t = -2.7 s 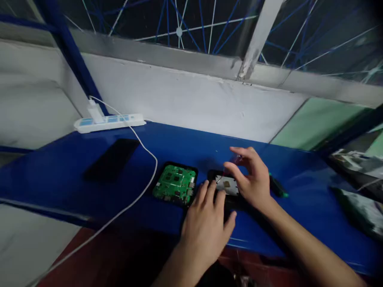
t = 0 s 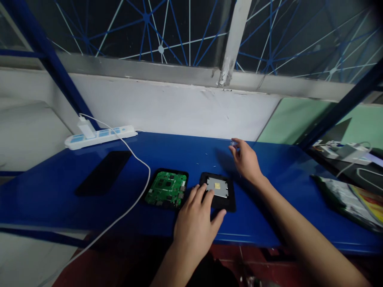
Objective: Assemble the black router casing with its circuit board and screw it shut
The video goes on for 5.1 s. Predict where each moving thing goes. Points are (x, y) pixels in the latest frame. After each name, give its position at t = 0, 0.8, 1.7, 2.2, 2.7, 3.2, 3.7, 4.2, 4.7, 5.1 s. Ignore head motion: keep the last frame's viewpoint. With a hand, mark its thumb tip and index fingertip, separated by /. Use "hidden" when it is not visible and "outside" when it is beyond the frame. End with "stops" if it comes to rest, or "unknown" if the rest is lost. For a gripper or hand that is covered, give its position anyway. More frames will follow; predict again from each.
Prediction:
green circuit board: (168, 189) (168, 189) (168, 189) (168, 189) (169, 187) (198, 190) (213, 185) (216, 185) (211, 183) (211, 183)
black router casing tray: (168, 190) (168, 190) (168, 190) (168, 190) (169, 187) (197, 192) (211, 188) (214, 188) (210, 187) (209, 187)
black router cover with metal plate and label: (217, 190) (222, 190) (252, 195) stops
small red and clear screwdriver: (234, 147) (240, 160) stops
left hand: (219, 210)/(213, 192) (217, 208)/(213, 192) (242, 218)/(237, 196) (210, 203)/(207, 183) (187, 208)/(177, 187) (222, 218)/(207, 192) (240, 203)/(221, 183) (220, 192)/(215, 166) (209, 197)/(205, 169) (210, 197)/(202, 165)
right hand: (230, 147)/(232, 140) (239, 147)/(239, 142) (251, 148)/(246, 147) (250, 149)/(245, 148) (248, 150)/(244, 149) (249, 149)/(244, 149) (248, 150)/(242, 149) (229, 189)/(228, 171) (224, 211)/(221, 183) (225, 210)/(224, 184)

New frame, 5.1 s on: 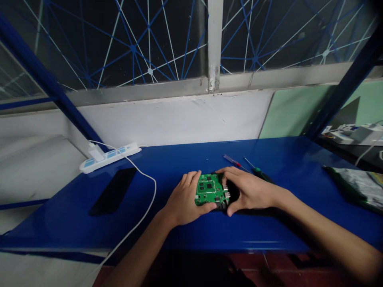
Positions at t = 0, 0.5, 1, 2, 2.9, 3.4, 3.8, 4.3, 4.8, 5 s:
green circuit board: (211, 191) (211, 190) (210, 186) (212, 181) (213, 175) (214, 177) (221, 176) (222, 167) (215, 167) (214, 172)
left hand: (214, 205)/(202, 172) (214, 204)/(202, 173) (212, 204)/(198, 167) (203, 199)/(196, 162) (206, 192)/(195, 160) (210, 194)/(206, 162) (214, 191)/(222, 161) (231, 199)/(215, 148) (208, 185)/(200, 148) (204, 188)/(205, 154)
right hand: (229, 217)/(226, 190) (232, 198)/(216, 174) (230, 192)/(217, 168) (233, 188)/(220, 162) (226, 193)/(219, 152) (225, 194)/(218, 154) (224, 197)/(220, 154) (222, 203)/(226, 147) (224, 189)/(229, 143) (224, 192)/(225, 147)

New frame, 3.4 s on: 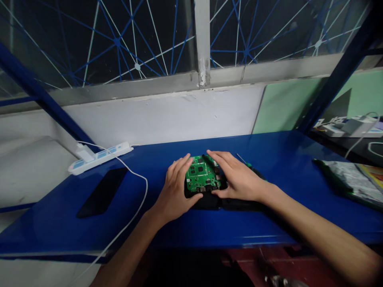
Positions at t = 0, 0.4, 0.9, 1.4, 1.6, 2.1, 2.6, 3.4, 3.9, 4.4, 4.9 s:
green circuit board: (202, 175) (208, 175) (208, 165) (203, 166) (203, 170) (200, 171) (199, 173) (206, 173) (206, 166) (203, 167) (201, 171)
left hand: (200, 192)/(195, 160) (204, 189)/(210, 158) (217, 197)/(201, 146) (198, 183)/(188, 146) (194, 187)/(193, 152) (194, 189)/(190, 156) (193, 191)/(190, 159) (208, 191)/(215, 156) (218, 192)/(196, 143) (201, 185)/(186, 148) (199, 190)/(192, 152)
right hand: (214, 191)/(206, 151) (212, 195)/(207, 151) (211, 201)/(214, 144) (213, 187)/(217, 140) (214, 189)/(214, 144) (215, 190)/(214, 143) (213, 192)/(212, 144) (212, 194)/(216, 143) (213, 202)/(215, 143) (213, 189)/(217, 141) (215, 192)/(212, 145)

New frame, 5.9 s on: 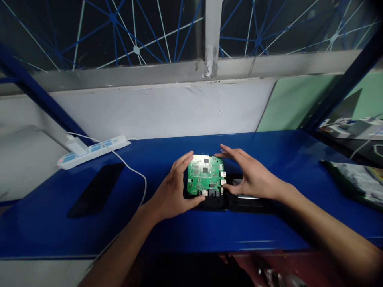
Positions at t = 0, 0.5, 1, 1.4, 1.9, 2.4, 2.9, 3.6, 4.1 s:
green circuit board: (205, 175) (208, 183) (208, 189) (207, 190) (208, 190) (208, 191) (208, 192) (206, 192) (201, 194)
left hand: (202, 196)/(193, 155) (201, 213)/(191, 162) (202, 215)/(194, 165) (201, 216)/(194, 168) (201, 215)/(196, 169) (202, 216)/(197, 171) (203, 217)/(198, 172) (203, 218)/(197, 184) (203, 218)/(196, 185)
right hand: (226, 183)/(220, 144) (228, 190)/(216, 149) (228, 193)/(214, 155) (226, 194)/(213, 159) (227, 196)/(212, 160) (227, 198)/(212, 164) (226, 197)/(211, 164) (224, 182)/(217, 155) (263, 222)/(238, 171)

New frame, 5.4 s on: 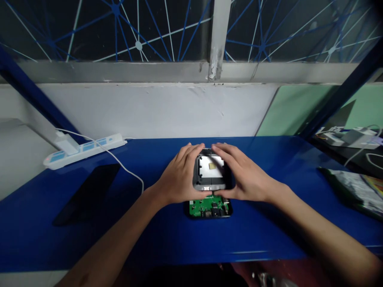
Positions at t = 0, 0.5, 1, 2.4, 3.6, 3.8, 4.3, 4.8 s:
black router cover with metal plate and label: (212, 169) (207, 168) (207, 170) (206, 175) (210, 173) (209, 173) (209, 174) (210, 189)
left hand: (210, 192)/(207, 144) (207, 192)/(203, 147) (207, 193)/(204, 149) (218, 208)/(212, 157) (207, 190)/(204, 151) (207, 191)/(206, 153) (208, 192)/(206, 157) (210, 214)/(211, 168)
right hand: (216, 194)/(211, 146) (221, 193)/(221, 142) (219, 193)/(226, 142) (214, 216)/(225, 147) (216, 195)/(225, 142) (216, 195)/(226, 142) (217, 195)/(227, 143) (220, 219)/(210, 156)

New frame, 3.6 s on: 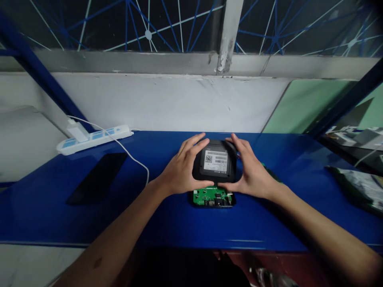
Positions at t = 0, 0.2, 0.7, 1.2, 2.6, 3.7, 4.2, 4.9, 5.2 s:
black router cover with metal plate and label: (215, 162) (214, 162) (214, 163) (214, 178) (212, 184) stops
small red and clear screwdriver: (236, 155) (236, 155) (236, 155) (236, 155) (236, 155) (236, 155) (234, 156) (240, 142) (233, 144)
left hand: (210, 181)/(210, 141) (210, 181)/(211, 143) (211, 182)/(211, 147) (212, 203)/(215, 159) (214, 218)/(207, 177) (216, 211)/(210, 171) (211, 208)/(208, 170) stops
right hand: (218, 185)/(231, 133) (219, 185)/(232, 133) (219, 186)/(233, 134) (222, 208)/(215, 148) (221, 214)/(210, 158) (216, 192)/(211, 156) (228, 155)/(228, 155) (238, 142)/(240, 134) (236, 144)/(241, 141)

